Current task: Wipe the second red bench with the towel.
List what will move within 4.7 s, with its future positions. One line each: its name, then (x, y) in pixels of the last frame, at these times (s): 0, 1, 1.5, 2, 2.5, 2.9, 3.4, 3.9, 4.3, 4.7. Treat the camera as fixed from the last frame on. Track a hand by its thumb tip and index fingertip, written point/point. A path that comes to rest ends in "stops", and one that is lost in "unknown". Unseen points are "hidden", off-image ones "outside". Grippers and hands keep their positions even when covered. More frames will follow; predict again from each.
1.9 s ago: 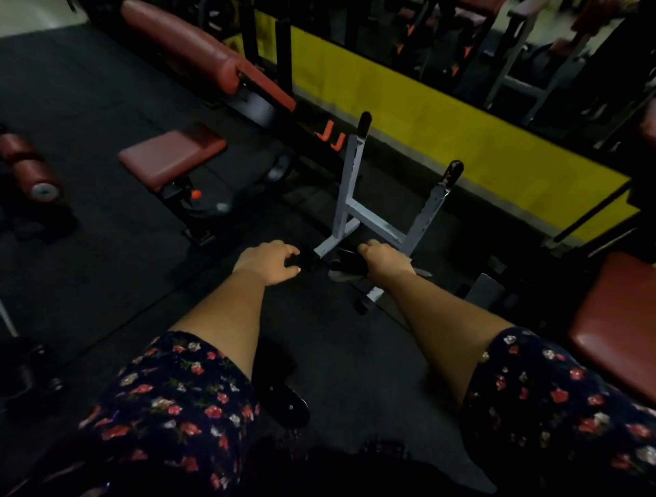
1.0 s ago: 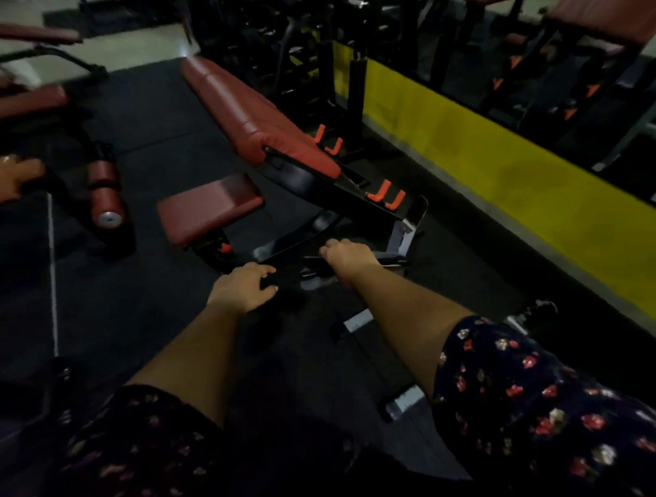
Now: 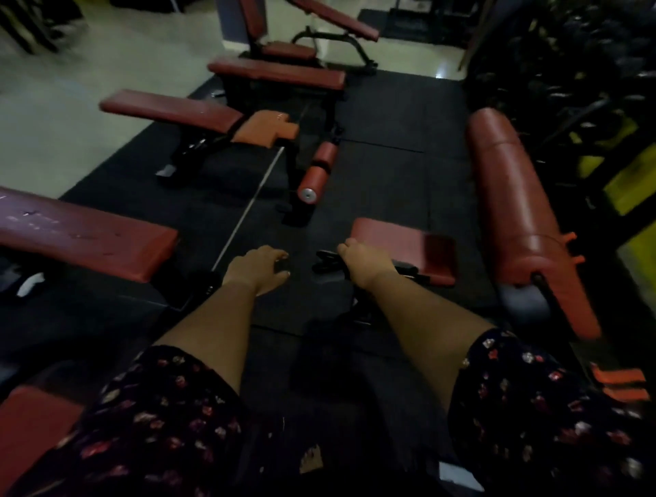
dark gray folded towel: (335, 262) (205, 184) (162, 194) (72, 206) (8, 215) outside outside outside outside outside
left hand: (288, 272)/(285, 251) (178, 211)/(165, 201) (132, 225)/(114, 219) (31, 241)/(13, 235) outside outside outside outside outside outside
right hand: (354, 265)/(344, 253) (219, 181)/(206, 173) (174, 189)/(160, 183) (85, 200)/(75, 195) (20, 209)/(11, 203) outside outside outside outside outside

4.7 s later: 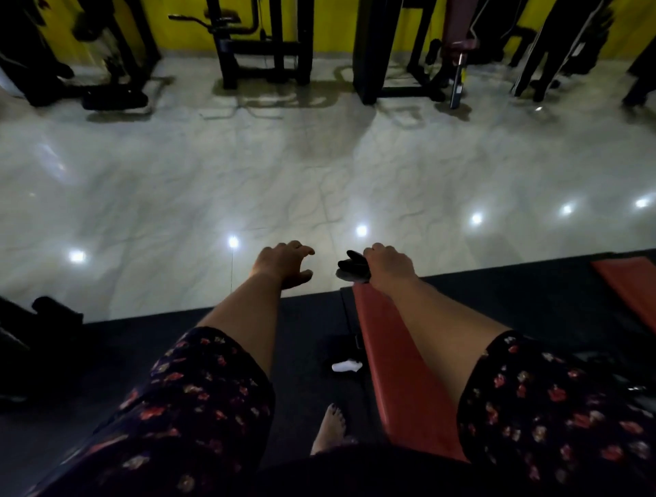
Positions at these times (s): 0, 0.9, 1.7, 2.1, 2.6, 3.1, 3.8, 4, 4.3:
dark gray folded towel: (357, 268) (456, 230) (500, 467) outside outside outside outside outside outside
left hand: (311, 268)/(313, 246) (418, 208)/(431, 198) (486, 385)/(527, 404) outside outside outside outside outside outside
right hand: (370, 271)/(371, 256) (469, 239)/(473, 228) outside outside outside outside outside outside outside

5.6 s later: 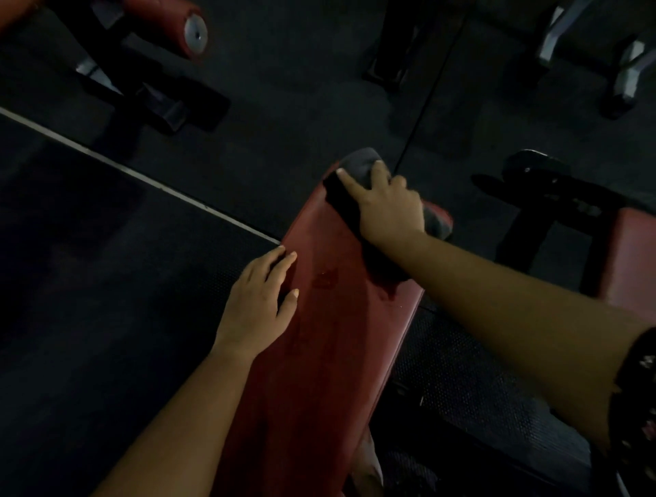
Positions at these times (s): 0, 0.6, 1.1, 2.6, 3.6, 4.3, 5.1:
dark gray folded towel: (363, 178) (435, 236) (345, 203) (403, 301) (380, 351) (268, 300) (284, 324)
left hand: (295, 285)/(290, 249) (294, 287)/(290, 253) (291, 292)/(288, 259) (277, 329)/(286, 295) (267, 356)/(275, 323) (239, 402)/(244, 363) (224, 423)/(235, 381)
right hand: (365, 204)/(343, 167) (428, 265)/(411, 220) (350, 225)/(320, 198) (414, 348)/(382, 298) (393, 392)/(357, 347) (283, 324)/(245, 302) (287, 350)/(257, 317)

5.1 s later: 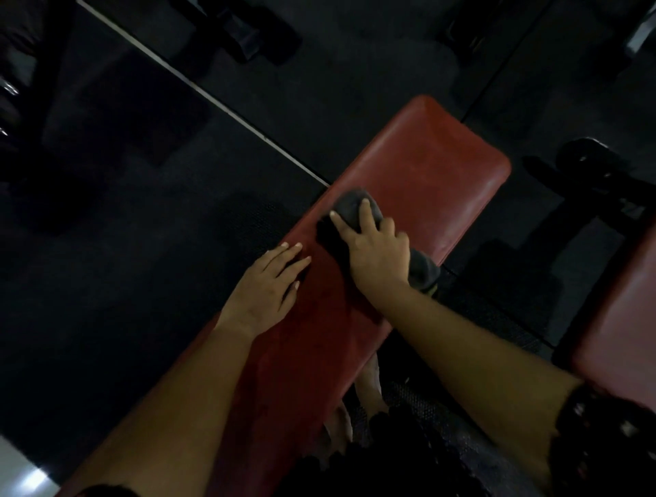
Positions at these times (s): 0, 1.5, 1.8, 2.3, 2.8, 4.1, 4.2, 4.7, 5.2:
dark gray folded towel: (356, 215) (327, 279) (367, 334) (264, 252) (341, 347) (330, 392) (278, 359) (238, 361) (250, 398)
left hand: (294, 281)/(303, 258) (252, 322)/(258, 289) (241, 353)/(240, 309) (241, 382)/(229, 336) (234, 415)/(209, 363) (261, 463)/(211, 409) (260, 477)/(209, 421) outside/(206, 463) outside
right hand: (353, 237)/(334, 205) (345, 311)/(317, 282) (382, 379)/(350, 336) (270, 273)/(240, 253) (377, 387)/(327, 355) (361, 420)/(307, 396) (316, 384)/(266, 367) (282, 394)/(226, 381) (291, 419)/(237, 406)

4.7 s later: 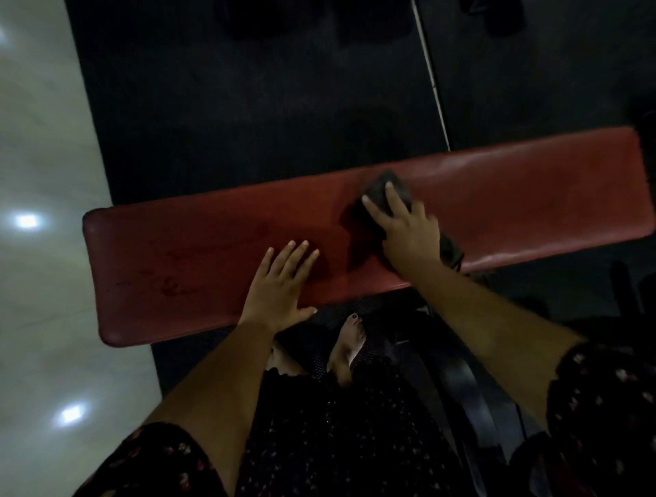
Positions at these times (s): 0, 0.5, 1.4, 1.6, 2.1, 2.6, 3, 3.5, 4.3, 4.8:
dark gray folded towel: (383, 201) (369, 231) (325, 284) (318, 192) (305, 282) (279, 208) (263, 233) (237, 190) (222, 288) (198, 245)
left hand: (313, 312)/(310, 249) (297, 302)/(252, 256) (263, 299)/(203, 283) (264, 300)/(205, 283) (240, 290)/(195, 285) (221, 293)/(172, 303) (204, 297)/(152, 302) (193, 303)/(139, 292) (161, 318)/(112, 315) (156, 318)/(93, 319)
right hand: (390, 246)/(367, 207) (383, 267)/(359, 229) (342, 292)/(316, 271) (335, 205)/(303, 187) (329, 301)/(297, 292) (305, 215)/(263, 211) (296, 259)/(250, 253) (265, 196)/(222, 199) (253, 275)/(214, 292) (235, 269)/(181, 264)

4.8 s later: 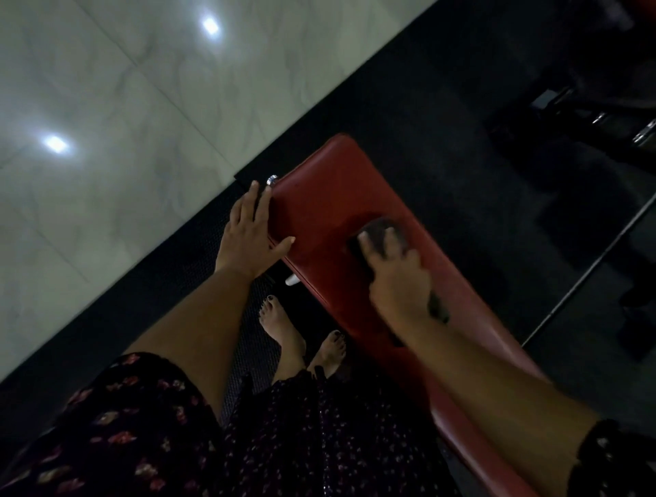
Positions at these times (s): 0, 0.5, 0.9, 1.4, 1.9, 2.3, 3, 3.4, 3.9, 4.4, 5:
dark gray folded towel: (379, 243) (373, 216) (400, 193) (310, 216) (392, 163) (268, 195) (314, 126) (347, 138) (396, 200) (432, 227) (483, 279)
left hand: (293, 239)/(265, 189) (287, 239)/(262, 191) (346, 311)/(327, 264) (342, 319)/(346, 281) (342, 283)/(299, 236) (332, 286)/(299, 241) (334, 233)/(298, 177) (329, 237)/(301, 185) (358, 212)/(346, 156) (392, 218)/(380, 172) (438, 266)/(435, 234)
right hand: (374, 282)/(356, 238) (388, 244)/(358, 215) (396, 226)/(386, 184) (312, 236)/(280, 244) (390, 191)/(378, 151) (271, 219)/(233, 217) (314, 144)/(288, 128) (357, 142)/(330, 116) (389, 179)/(382, 139) (426, 240)/(432, 204) (479, 290)/(472, 266)

